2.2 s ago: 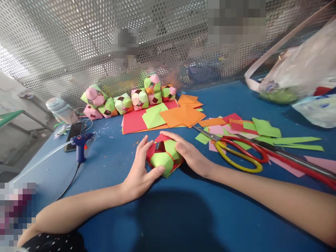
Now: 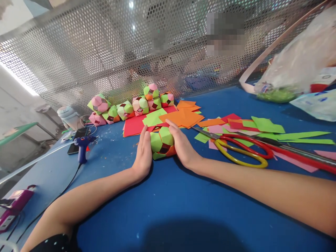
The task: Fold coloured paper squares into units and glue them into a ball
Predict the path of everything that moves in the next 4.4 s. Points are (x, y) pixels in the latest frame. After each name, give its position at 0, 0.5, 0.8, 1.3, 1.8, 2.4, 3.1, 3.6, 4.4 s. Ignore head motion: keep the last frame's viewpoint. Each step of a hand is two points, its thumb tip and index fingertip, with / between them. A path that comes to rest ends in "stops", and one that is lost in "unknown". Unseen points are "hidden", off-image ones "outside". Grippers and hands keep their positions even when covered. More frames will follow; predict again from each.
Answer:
left hand: (147, 133)/(148, 125) (147, 133)/(148, 125) (147, 133)/(148, 125) (153, 137)/(147, 123) (135, 127)/(145, 124) (149, 128)/(156, 124) (153, 134)/(154, 125) unknown

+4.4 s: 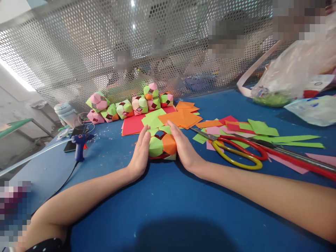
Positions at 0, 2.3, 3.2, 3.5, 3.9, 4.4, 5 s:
green, orange and red paper ball: (162, 145) (159, 149) (115, 101) (115, 101) (115, 96) stops
right hand: (173, 126)/(167, 120) (167, 153)/(160, 126) (116, 102)/(119, 89) (118, 101)/(122, 89) (136, 119)/(133, 113) (152, 128)/(153, 127) (154, 129)/(156, 130)

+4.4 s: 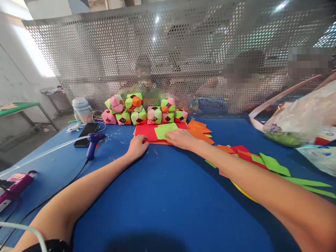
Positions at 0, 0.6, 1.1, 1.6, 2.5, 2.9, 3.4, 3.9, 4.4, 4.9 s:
stack of green paper squares: (165, 131) (167, 130) (164, 131) (161, 136) (159, 142) (160, 142) (160, 143) (160, 141) (155, 137) (156, 140)
stack of orange paper squares: (200, 136) (200, 136) (200, 136) (199, 138) (188, 142) (179, 152) (178, 156) (175, 160) (173, 154) (167, 150)
left hand: (146, 142)/(149, 139) (145, 141)/(149, 142) (149, 141)/(151, 137) (152, 145)/(155, 141) (160, 148)/(157, 142) (161, 149)/(158, 143) (161, 147)/(159, 142) (173, 171)/(168, 148) (175, 169)/(169, 151) (150, 154)/(157, 141)
right hand: (166, 139)/(166, 137) (167, 140)/(169, 142) (165, 143)/(165, 145) (169, 136)/(168, 131) (173, 156)/(168, 148) (177, 148)/(179, 141) (189, 131)/(186, 133) (179, 139)/(174, 139) (165, 130)/(164, 129) (168, 139)/(168, 140)

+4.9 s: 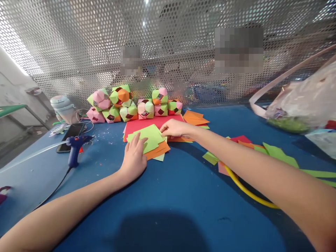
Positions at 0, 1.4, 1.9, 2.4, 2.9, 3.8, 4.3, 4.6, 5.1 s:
stack of green paper squares: (146, 139) (144, 144) (140, 144) (140, 143) (141, 143) (144, 146) (141, 148) stops
stack of orange paper squares: (159, 149) (162, 153) (157, 153) hidden hidden (157, 156) (139, 161) stops
left hand: (140, 155)/(148, 141) (154, 156)/(152, 147) (159, 158)/(152, 146) (158, 154)/(152, 145) (158, 153)/(152, 145) (145, 139)/(146, 137) (129, 130)/(133, 133) stops
right hand: (160, 137)/(161, 138) (157, 133)/(158, 138) (198, 116)/(194, 113) (203, 121)/(195, 121) (197, 126)/(196, 125) unknown

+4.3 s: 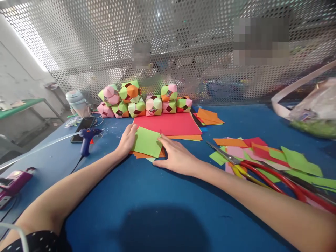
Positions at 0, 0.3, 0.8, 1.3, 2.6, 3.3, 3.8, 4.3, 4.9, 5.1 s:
stack of green paper squares: (146, 142) (148, 142) (147, 142) (147, 142) (145, 143) (145, 152) (139, 157) (144, 161) (150, 130) (151, 129)
stack of orange paper squares: (144, 155) (143, 154) (145, 154) (143, 155) (144, 156) hidden hidden (139, 178) (142, 129) (143, 113)
small pile of orange paper squares: (208, 117) (208, 117) (208, 117) (212, 121) (222, 128) stops
left hand: (136, 125)/(139, 128) (137, 126)/(140, 130) (136, 125)/(140, 130) (136, 125)/(140, 130) (125, 121)/(132, 126) (135, 145)/(142, 135) (136, 150)/(138, 144) (142, 155)/(144, 143) (140, 127)/(138, 123) (143, 133)/(139, 120)
right hand: (154, 161)/(156, 138) (162, 143)/(161, 133) (195, 111)/(194, 109) (196, 118)/(194, 110) (149, 153)/(153, 137) (157, 143)/(154, 137) (149, 155)/(149, 141) (152, 149)/(150, 137) (153, 138)/(152, 131) (155, 135)/(155, 130)

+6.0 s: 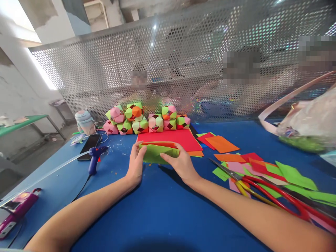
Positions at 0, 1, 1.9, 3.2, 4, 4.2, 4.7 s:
stack of green paper squares: (159, 153) (158, 160) (152, 146) (153, 150) (150, 152) (154, 152) (154, 152)
stack of orange paper squares: (160, 144) hidden hidden (155, 160) stops
single green paper square: hidden hidden hidden (160, 145) (163, 138) (154, 146) (155, 151)
left hand: (146, 148)/(146, 144) (149, 148)/(154, 150) (149, 151)/(147, 145) (147, 150)/(143, 144) (142, 151)/(142, 145) (145, 149)/(146, 147) (146, 149)/(148, 149)
right hand: (162, 154)/(165, 146) (167, 150)/(165, 151) (163, 151)/(164, 144) (169, 146)/(173, 154) (173, 143)/(172, 146) (167, 150)/(164, 149) (165, 154)/(160, 153)

